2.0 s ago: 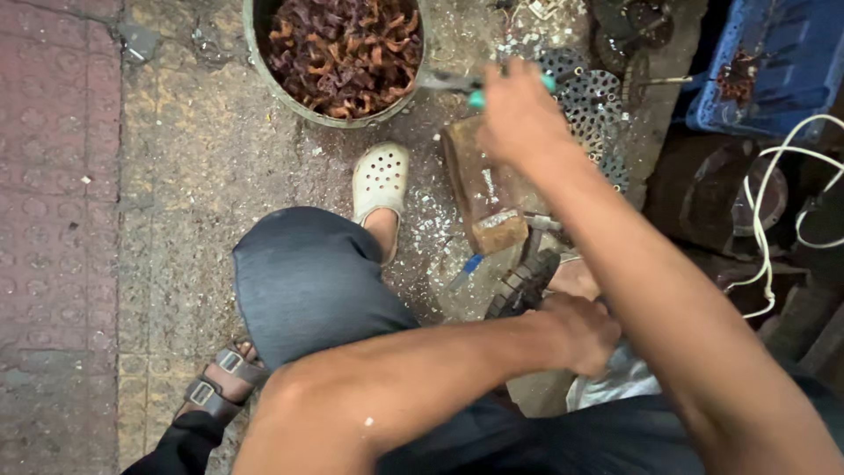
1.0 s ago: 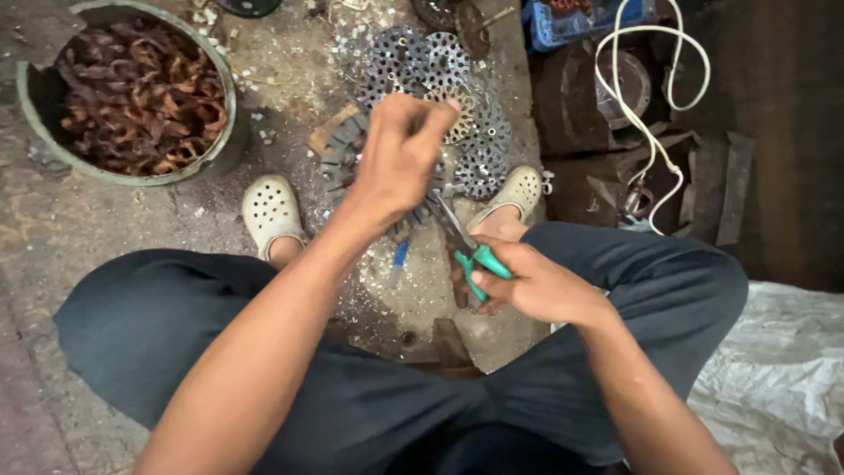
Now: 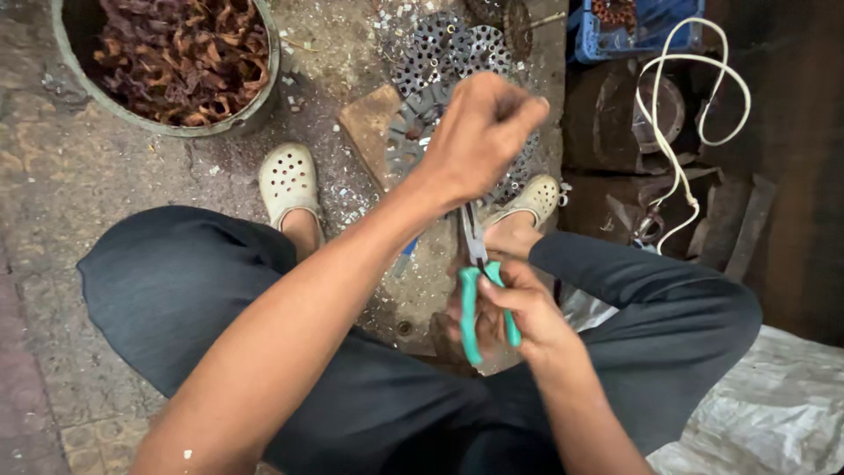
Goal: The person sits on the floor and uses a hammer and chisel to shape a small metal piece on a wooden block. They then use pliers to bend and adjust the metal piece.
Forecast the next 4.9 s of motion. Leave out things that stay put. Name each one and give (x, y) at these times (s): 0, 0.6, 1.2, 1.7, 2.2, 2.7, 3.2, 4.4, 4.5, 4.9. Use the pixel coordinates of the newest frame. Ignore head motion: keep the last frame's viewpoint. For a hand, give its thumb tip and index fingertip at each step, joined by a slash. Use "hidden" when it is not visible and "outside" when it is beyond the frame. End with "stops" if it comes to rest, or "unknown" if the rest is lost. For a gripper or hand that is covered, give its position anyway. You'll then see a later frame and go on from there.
pliers with teal handles: (480, 274) (499, 286) (488, 243) (546, 240) (343, 95) (295, 50) (583, 183) (472, 246) (469, 260) (485, 263)
round slotted motor stator with copper windings: (442, 142) (469, 179) (427, 153) (389, 159) (441, 272) (445, 244) (416, 168) (395, 145) (399, 149) (433, 153)
left hand: (545, 105)/(524, 118) (539, 121)/(512, 157) (519, 112)/(496, 130) (496, 133)/(475, 141) (523, 318)/(515, 304) (541, 285)/(524, 262) (487, 113)/(484, 126) (499, 111)/(480, 139) (502, 110)/(481, 137) (496, 100)/(480, 144)
right hand: (474, 278)/(449, 266) (542, 327)/(472, 284) (503, 265)/(490, 219) (540, 252)/(518, 237) (376, 120)/(365, 84) (348, 69)/(325, 29) (593, 224)/(563, 170) (476, 265)/(483, 236) (469, 270)/(471, 253) (484, 278)/(467, 274)

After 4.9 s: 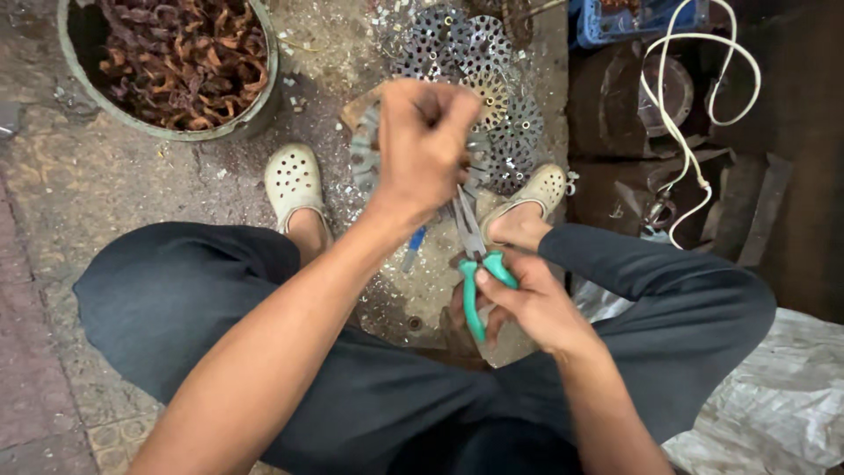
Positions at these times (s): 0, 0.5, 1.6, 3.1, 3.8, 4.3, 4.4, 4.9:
pliers with teal handles: (479, 264) (479, 290) (486, 265) (667, 298) (544, 202) (501, 130) (427, 77) outside
round slotted motor stator with copper windings: (415, 156) (455, 160) (423, 148) (452, 200) (379, 181) (395, 204) (410, 221) (425, 259)
copper coil piece: hidden hidden hidden (647, 170) (526, 125) (437, 85) (351, 28) hidden
left hand: (478, 99)/(464, 145) (457, 95)/(448, 153) (511, 113)/(472, 158) (495, 128)/(468, 167) (452, 86)/(430, 125) (490, 182)/(474, 171) (504, 209)/(486, 200) (522, 271)/(508, 270)
right hand: (477, 279)/(461, 275) (506, 318)/(447, 297) (471, 288)/(451, 260) (716, 353)/(702, 306) (542, 240)/(505, 191) (512, 154)/(462, 124) (459, 108)/(406, 82) outside

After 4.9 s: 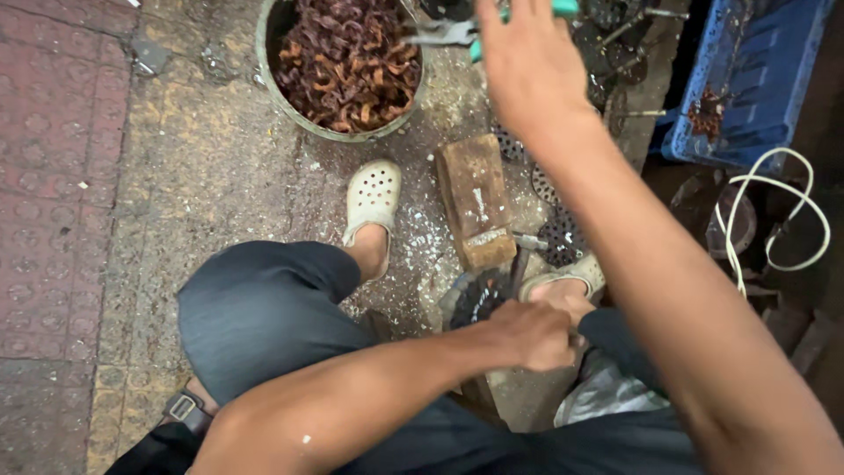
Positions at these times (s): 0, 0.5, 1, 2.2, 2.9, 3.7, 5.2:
pliers with teal handles: (475, 32) (618, 311) (555, 324) (560, 358) (562, 357) (613, 302) (667, 206)
round slotted motor stator with copper windings: (483, 303) (517, 222) (549, 220) (580, 241) (579, 247) (533, 200) (531, 256)
left hand: (579, 345)/(560, 339) (575, 187)/(567, 184) (607, 189)/(595, 197) (662, 236)/(598, 235) (694, 237)/(625, 244) (629, 157)/(578, 180) (631, 263)/(619, 262)
right hand: (517, 66)/outside (606, 322)/(590, 290) (545, 353)/(535, 329) (569, 367)/(527, 350) (580, 389)/(539, 353) (594, 315)/(594, 277) (647, 224)/(641, 205)

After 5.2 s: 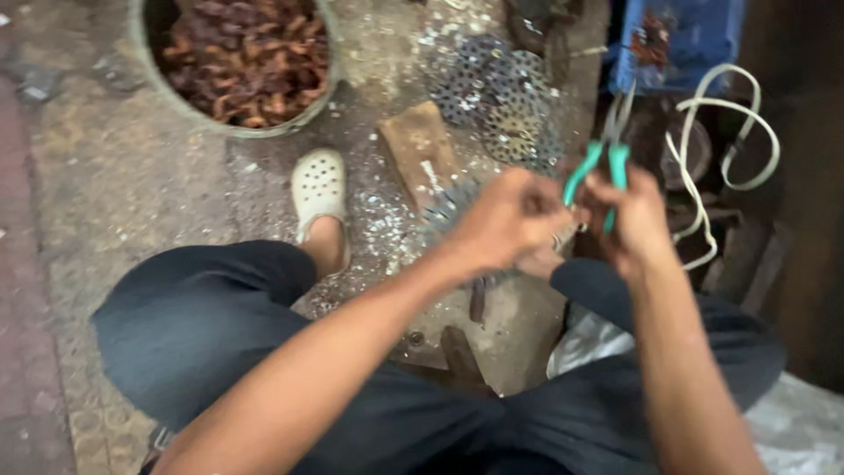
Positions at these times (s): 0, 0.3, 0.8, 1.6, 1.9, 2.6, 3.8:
pliers with teal handles: (607, 156) (542, 301) (517, 298) (512, 309) (512, 284) (526, 301) (523, 124)
round slotted motor stator with copper windings: (472, 231) (450, 191) (488, 188) (494, 184) (512, 191) (492, 194) (436, 208)
left hand: (571, 224)/(562, 223) (556, 140)/(527, 180) (599, 116)/(547, 162) (593, 130)/(539, 170) (594, 145)/(562, 172) (600, 135)/(563, 177) (543, 161)/(524, 161)
right hand: (589, 177)/(581, 158) (538, 331)/(523, 296) (513, 330)/(500, 299) (526, 323)/(485, 310) (515, 304)/(494, 297) (515, 320)/(498, 316) (513, 162)/(506, 139)

